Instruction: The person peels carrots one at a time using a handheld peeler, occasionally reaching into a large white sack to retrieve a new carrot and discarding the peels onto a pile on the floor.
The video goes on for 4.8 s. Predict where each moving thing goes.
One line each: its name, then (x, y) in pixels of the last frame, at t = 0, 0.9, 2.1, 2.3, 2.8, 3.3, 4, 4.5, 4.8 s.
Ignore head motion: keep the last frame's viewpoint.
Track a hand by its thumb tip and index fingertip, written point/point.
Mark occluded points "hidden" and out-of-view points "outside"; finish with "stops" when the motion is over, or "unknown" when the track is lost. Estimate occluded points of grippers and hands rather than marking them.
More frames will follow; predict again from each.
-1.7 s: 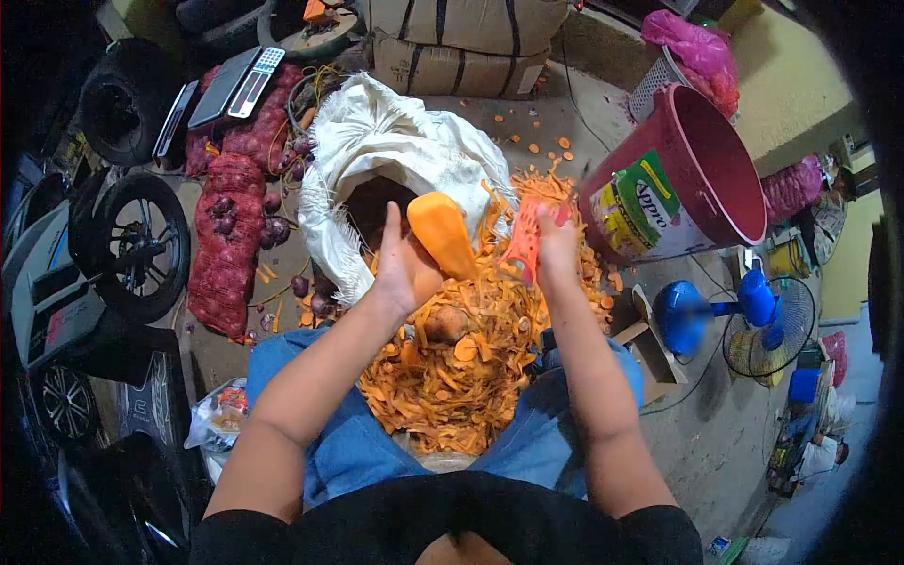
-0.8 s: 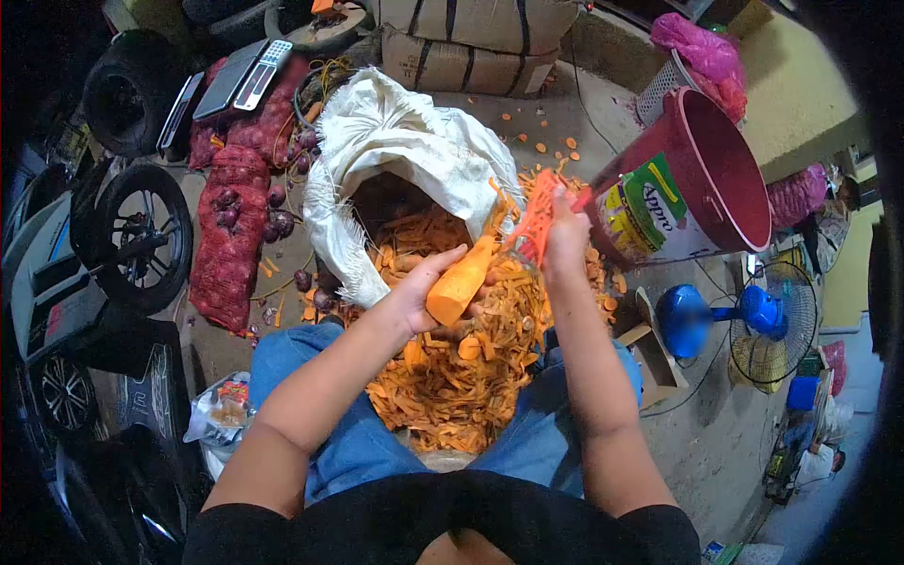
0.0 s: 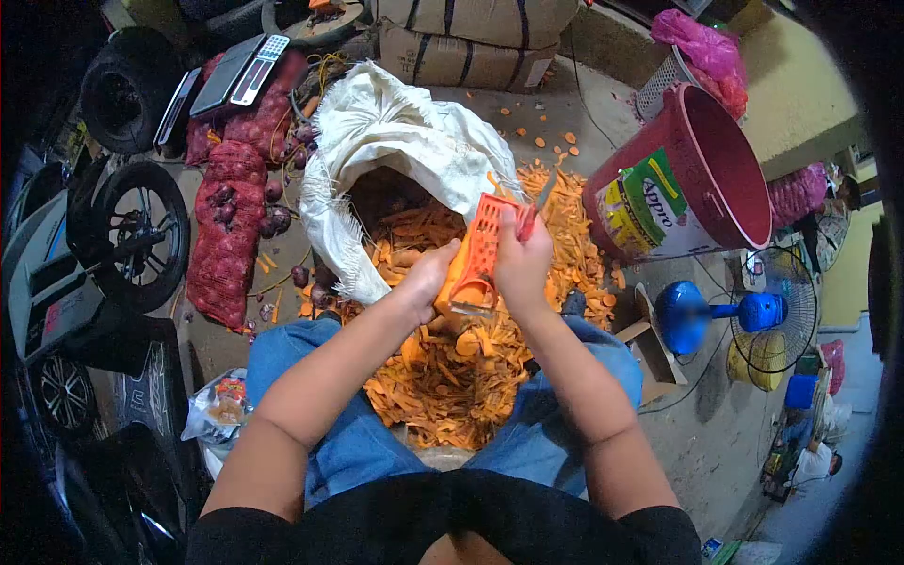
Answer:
thick peeled carrot: (452, 282) (460, 282) (465, 270) (469, 268) (469, 281) (457, 266) (485, 287) (473, 242) (481, 249)
orange plastic peeler: (482, 251) (488, 247) (492, 239) (502, 236) (495, 236) (487, 241) (554, 206) (555, 242) (553, 267)
red-handled knife: (537, 206) (547, 203) (546, 196) (565, 185) (550, 194) (543, 191) (604, 191) (587, 203) (559, 222)
left hand: (456, 239)/(483, 252) (467, 238)/(489, 244) (464, 222)/(496, 235) (475, 227)/(505, 242) (472, 228)/(504, 251) (458, 222)/(490, 236) (485, 252)/(508, 281) (478, 267)/(475, 238) (473, 274)/(476, 232)
right hand: (511, 205)/(504, 216) (512, 208)/(504, 212) (520, 197)/(512, 207) (530, 194)/(522, 204) (524, 194)/(518, 201) (516, 196)/(509, 208) (587, 181)/(579, 190) (574, 195)/(572, 201) (562, 238)/(569, 237)

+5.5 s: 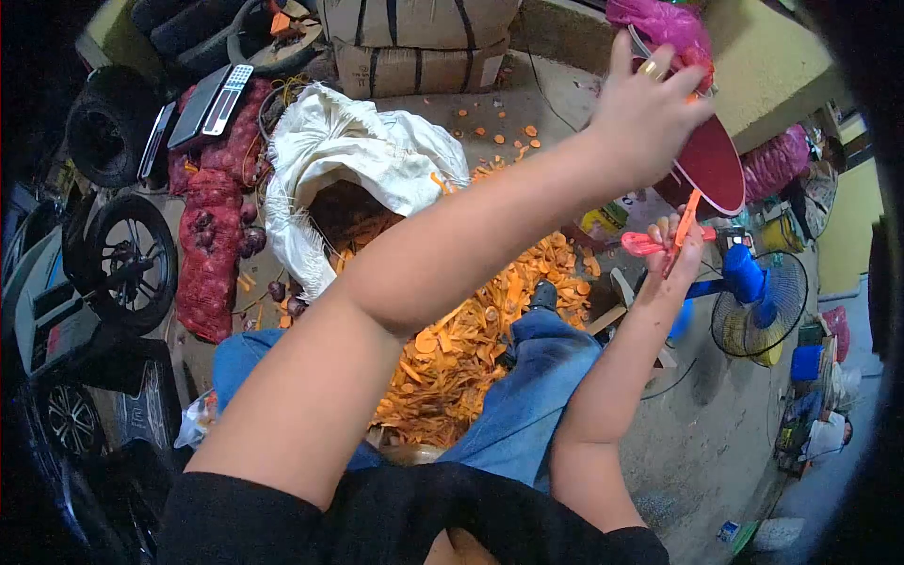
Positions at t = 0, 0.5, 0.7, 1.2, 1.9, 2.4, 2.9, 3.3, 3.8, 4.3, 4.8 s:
long tapered carrot: hidden hidden hidden hidden hidden hidden (395, 220) (385, 226) (389, 250) (389, 274) (391, 266)
orange plastic peeler: (684, 229) (610, 198) (584, 188) (575, 182) (553, 193) (547, 203) (541, 202) (464, 204) (414, 213) (392, 230) (399, 225)
red-handled knife: (671, 239) (639, 191) (614, 175) (608, 160) (587, 156) (581, 159) (580, 167) (513, 163) (468, 163) (441, 178) (452, 179)
large white woven sack: (360, 172) (360, 172) (360, 172) (362, 160) (366, 152) (360, 162) stops
left hand: (681, 125)/(702, 98) (340, 261)/(334, 264) (355, 249)/(350, 246) (430, 122)/(451, 127) (372, 113)/(370, 103) (375, 185)/(372, 178) (392, 218)/(392, 227) (373, 202)/(407, 235) (378, 225)/(410, 238) (385, 227)/(409, 231) (384, 228)/(412, 238)
right hand: (698, 211)/(687, 212) (622, 173)/(610, 172) (596, 163)/(583, 160) (584, 149)/(577, 150) (563, 154)/(554, 160) (557, 160)/(551, 168) (554, 165)/(545, 165) (484, 159)/(472, 166) (430, 174)/(421, 187) (406, 186)/(406, 197) (425, 178)/(423, 186)

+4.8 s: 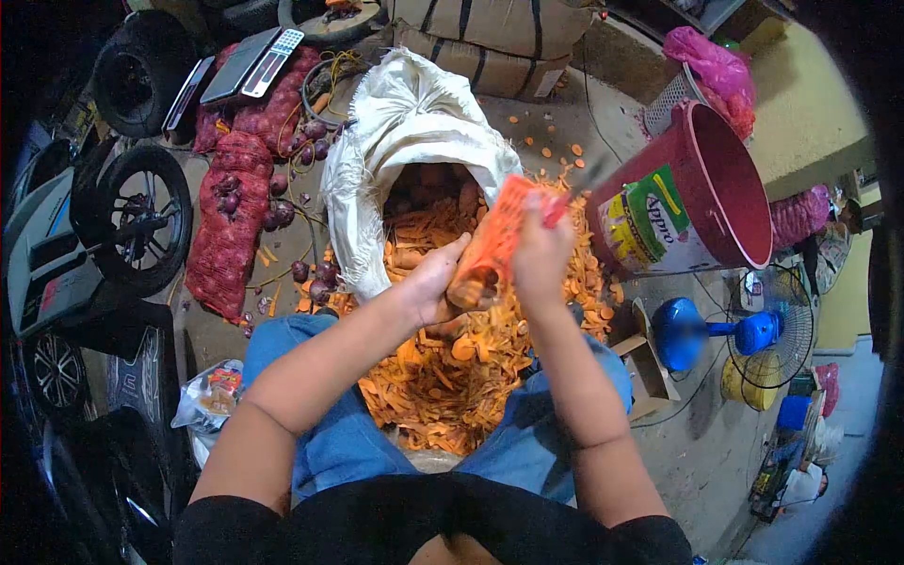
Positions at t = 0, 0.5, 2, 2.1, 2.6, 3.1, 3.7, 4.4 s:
orange plastic peeler: (497, 237) (560, 201) (492, 242) (500, 230) (491, 246) (494, 242) (538, 213) (585, 201)
red-handled knife: (561, 202) (612, 195) (556, 206) (553, 207) (546, 213) (552, 204) (591, 197) (639, 198)
left hand: (471, 235)/(498, 250) (478, 245)/(505, 269) (476, 229)/(501, 252) (472, 229)/(496, 254) (474, 227)/(499, 246) (478, 228)/(502, 244) (491, 244)/(512, 271) (488, 247)/(509, 268)
right hand: (536, 195)/(527, 202) (599, 181)/(589, 193) (544, 196)/(535, 202) (534, 198)/(526, 206) (529, 202)/(523, 215) (529, 203)/(522, 210) (572, 184)/(565, 189) (615, 183)/(599, 191)

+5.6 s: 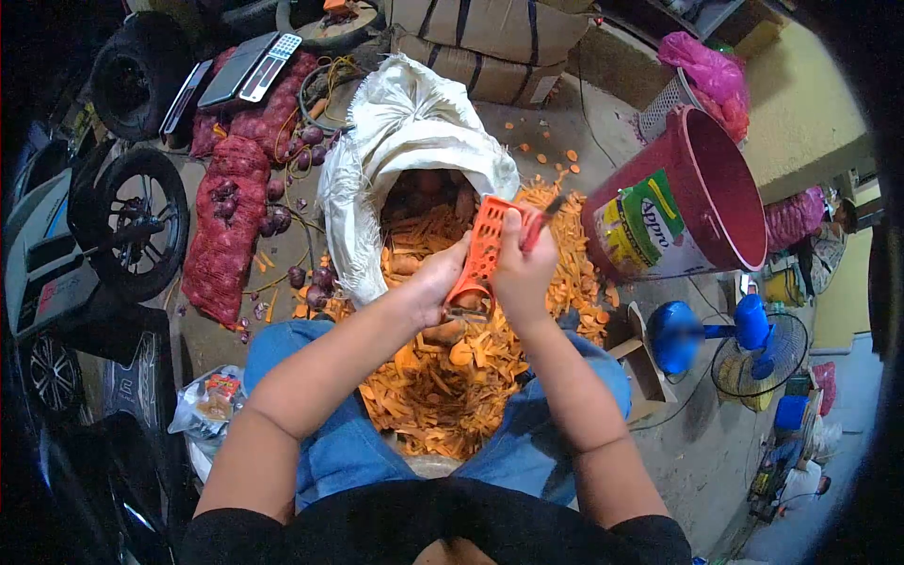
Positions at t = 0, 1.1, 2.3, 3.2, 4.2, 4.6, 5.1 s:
long tapered carrot: (468, 294) (480, 290) (495, 287) (474, 252) (451, 213) (457, 216) (440, 247)
orange plastic peeler: (482, 254) (498, 241) (580, 203) (497, 243) (492, 284) (471, 281) (521, 234)
red-handled knife: (542, 222) (553, 215) (631, 202) (575, 206) (499, 244) (493, 203) (563, 205)
left hand: (473, 232)/(503, 253) (479, 228)/(503, 255) (500, 254)/(516, 276) (470, 226)/(501, 241) (457, 216)/(468, 205) (461, 217)/(460, 193) (441, 206)/(461, 234)
right hand: (520, 211)/(515, 214) (535, 204)/(527, 208) (613, 185)/(600, 193) (536, 198)/(522, 205) (489, 258)/(494, 263) (468, 221)/(453, 221) (536, 203)/(526, 212)

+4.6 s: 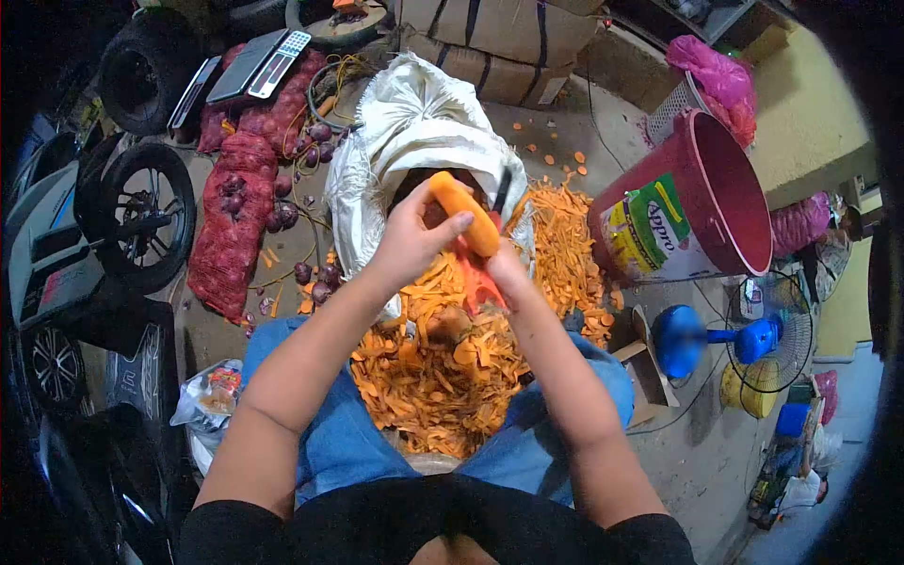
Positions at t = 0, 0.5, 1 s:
long tapered carrot: (465, 213) (447, 245) (465, 260)
orange plastic peeler: (477, 280) (527, 234) (522, 227)
red-handled knife: (500, 202) (569, 205) (582, 207)
left hand: (468, 215)/(468, 191) (449, 204)/(468, 232) (463, 227)/(488, 246)
right hand: (475, 220)/(460, 219) (543, 202)/(533, 211) (550, 198)/(537, 208)

